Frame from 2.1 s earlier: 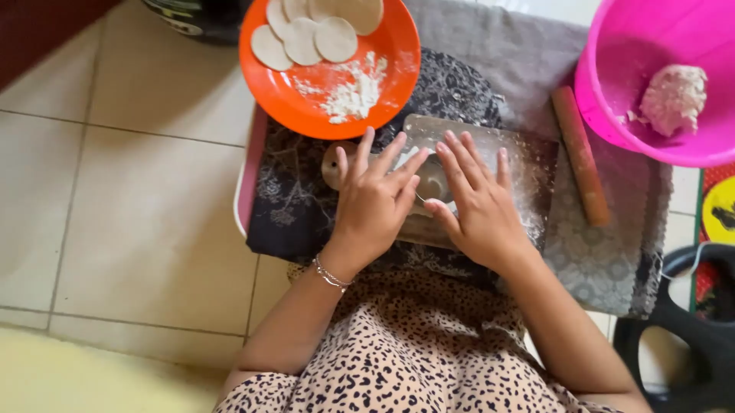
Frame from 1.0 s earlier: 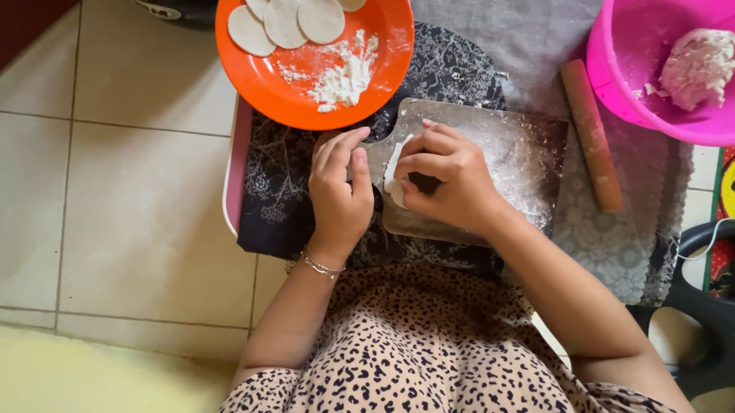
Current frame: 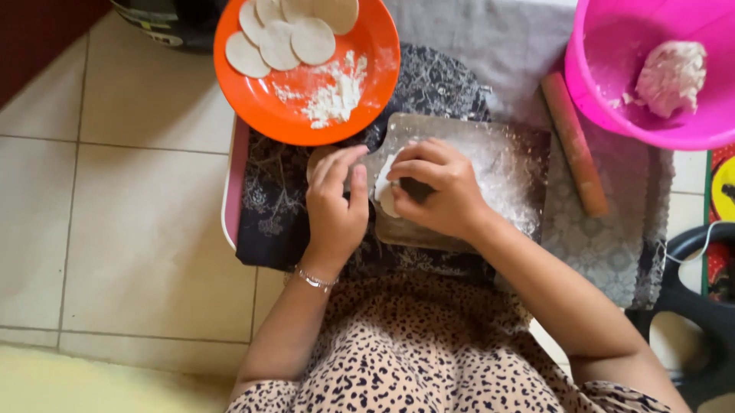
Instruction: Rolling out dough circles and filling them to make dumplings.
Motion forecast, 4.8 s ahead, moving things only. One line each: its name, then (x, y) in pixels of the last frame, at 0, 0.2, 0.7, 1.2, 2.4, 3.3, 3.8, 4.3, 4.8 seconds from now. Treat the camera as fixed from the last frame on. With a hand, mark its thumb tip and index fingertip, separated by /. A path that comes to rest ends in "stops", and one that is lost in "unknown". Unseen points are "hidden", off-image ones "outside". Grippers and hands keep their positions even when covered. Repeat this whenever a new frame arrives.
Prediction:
round metal cutter cup: (416, 188) (464, 171) (514, 142) stops
small working piece of dough: (387, 188) (387, 188) (387, 188) (420, 178) (473, 175) stops
flat dough circle: hidden (418, 184) (418, 184) (418, 184) (423, 187) (404, 88) (349, 9) outside (328, 5)
left hand: (360, 166)/(368, 148) (381, 178)/(380, 153) (403, 220)/(400, 155) (399, 199)/(401, 140) (417, 176)/(425, 152) (339, 155)/(332, 128) (299, 60)/(300, 49) (314, 36)/outside outside
right hand: (393, 186)/(389, 178) (450, 157)/(446, 148) (492, 139)/(508, 114) (428, 219)/(442, 156) (477, 177)/(483, 163) (425, 85)/(419, 83) (355, 4)/outside outside outside

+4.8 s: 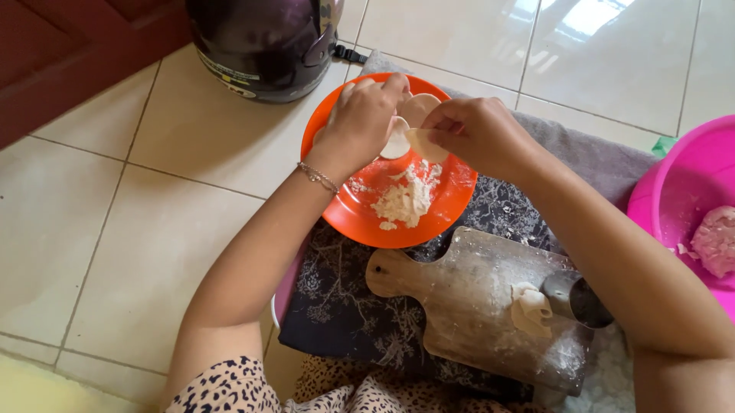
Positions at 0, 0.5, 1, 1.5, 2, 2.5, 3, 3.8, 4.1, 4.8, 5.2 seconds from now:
round metal cutter cup: (581, 299) (581, 299) (581, 299) (581, 299) (551, 235) (556, 207) stops
small working piece of dough: (529, 307) (529, 307) (529, 307) (501, 309) (507, 324) (519, 325) (534, 329) stops
flat dough circle: (426, 143) (418, 134) (409, 144) stops
left hand: (399, 121)/(401, 96) (370, 114)/(365, 77) (363, 228)/(354, 212) (513, 346)/(519, 292) (517, 335)/(526, 318) (528, 343)/(531, 317) (504, 307)/(500, 296) (500, 300)/(491, 296) (494, 301)/(489, 297) (495, 300)/(489, 298) (503, 312)/(500, 307)
right hand: (436, 139)/(427, 128) (435, 122)/(432, 113) (668, 208)/(672, 181) (603, 358)/(635, 305) (536, 259)/(575, 213) (603, 255)/(636, 230) (709, 257)/outside outside outside outside outside

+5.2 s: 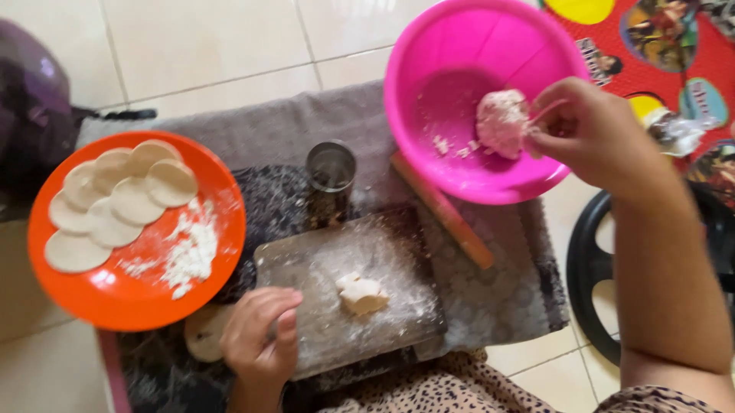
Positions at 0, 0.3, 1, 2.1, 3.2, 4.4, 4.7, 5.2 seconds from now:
small working piece of dough: (362, 295) (356, 299) (355, 291) (356, 292) (317, 267) (341, 299) (323, 301) (287, 304)
small pinch of dough: (554, 124) (376, 291) hidden hidden hidden hidden hidden hidden
left hand: (297, 309)/(297, 304) (351, 328)/(334, 294) (356, 326)/(349, 292) (346, 311)/(340, 286) (292, 233)/(322, 249) (334, 278)/(354, 265) (347, 298)/(362, 282) (264, 266)/(292, 313)
right hand: (532, 145)/(541, 117) (382, 302)/(374, 286) (363, 309)/(356, 304) (362, 314)/(353, 277) (310, 309)/(302, 306) (344, 322)/(341, 267) (347, 304)/(353, 259) (367, 273)/(386, 259)

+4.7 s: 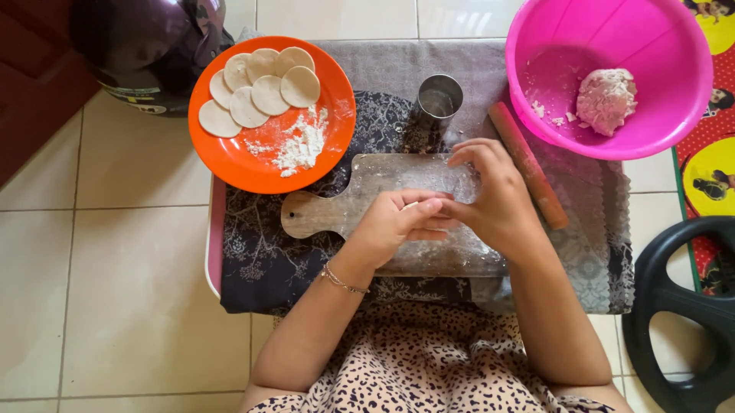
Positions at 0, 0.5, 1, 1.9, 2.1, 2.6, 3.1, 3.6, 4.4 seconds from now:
small working piece of dough: (407, 211) (378, 204) (419, 194) (495, 207) (501, 180) (484, 204) (481, 198) (496, 192) (453, 209)
left hand: (437, 202)/(447, 199) (375, 156)/(385, 206) (397, 185)/(422, 176) (330, 194)/(353, 187) (350, 211)/(359, 195) (346, 214)/(364, 204) (341, 218)/(362, 207) stops
right hand: (435, 208)/(452, 165) (460, 183)/(481, 173) (477, 177)/(484, 173) (528, 159)/(503, 216) (534, 142)/(511, 191) (484, 164)/(467, 158) (484, 166)/(484, 195) (510, 154)/(487, 183) (454, 193)/(442, 193)

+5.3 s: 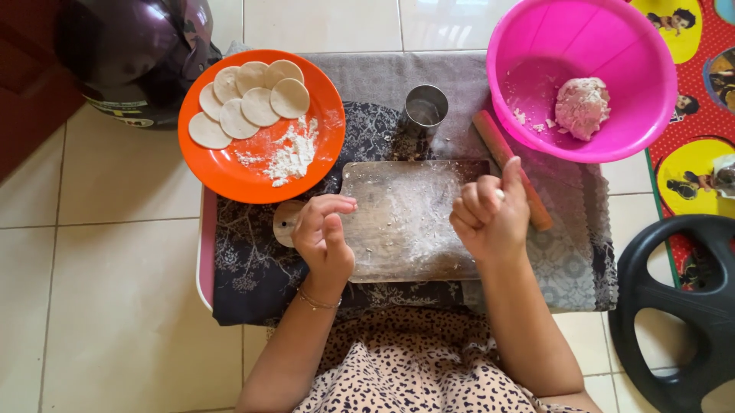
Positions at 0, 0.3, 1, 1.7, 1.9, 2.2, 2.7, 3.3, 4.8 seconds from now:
small working piece of dough: (497, 196) (461, 195) (474, 209) (501, 208) (506, 201) (508, 202) (514, 202) (506, 196) (520, 210)
left hand: (330, 214)/(355, 211) (332, 216)/(355, 212) (331, 219)/(356, 216) (328, 217)/(355, 217) (340, 206)/(362, 207) (347, 193)/(365, 194) (328, 187)/(354, 192) (327, 188)/(346, 186) (336, 191)/(337, 187)
right hand: (523, 159)/(499, 211) (478, 172)/(443, 188) (484, 169)/(475, 209) (539, 171)/(501, 220) (535, 162)/(506, 212) (495, 187)/(488, 180) (553, 162)/(510, 206) (496, 179)/(492, 158) (555, 163)/(515, 211)

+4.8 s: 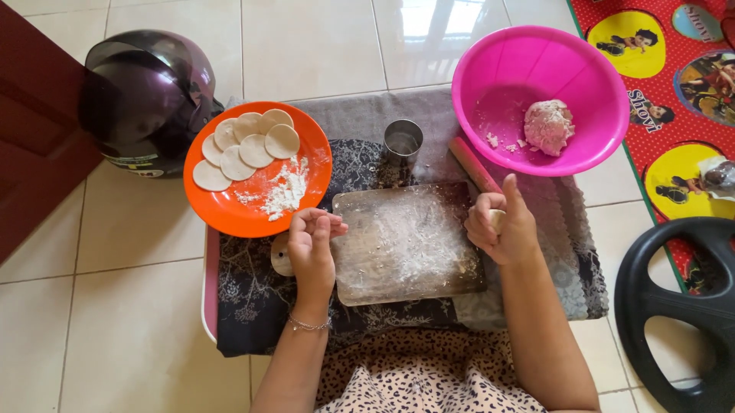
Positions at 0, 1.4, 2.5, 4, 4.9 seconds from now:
small working piece of dough: (495, 220) (489, 212) (497, 213) (474, 209) (507, 206)
right hand: (520, 175)/(490, 222) (483, 189)/(477, 204) (526, 180)/(490, 212) (476, 194)/(463, 177) (552, 170)/(520, 209)

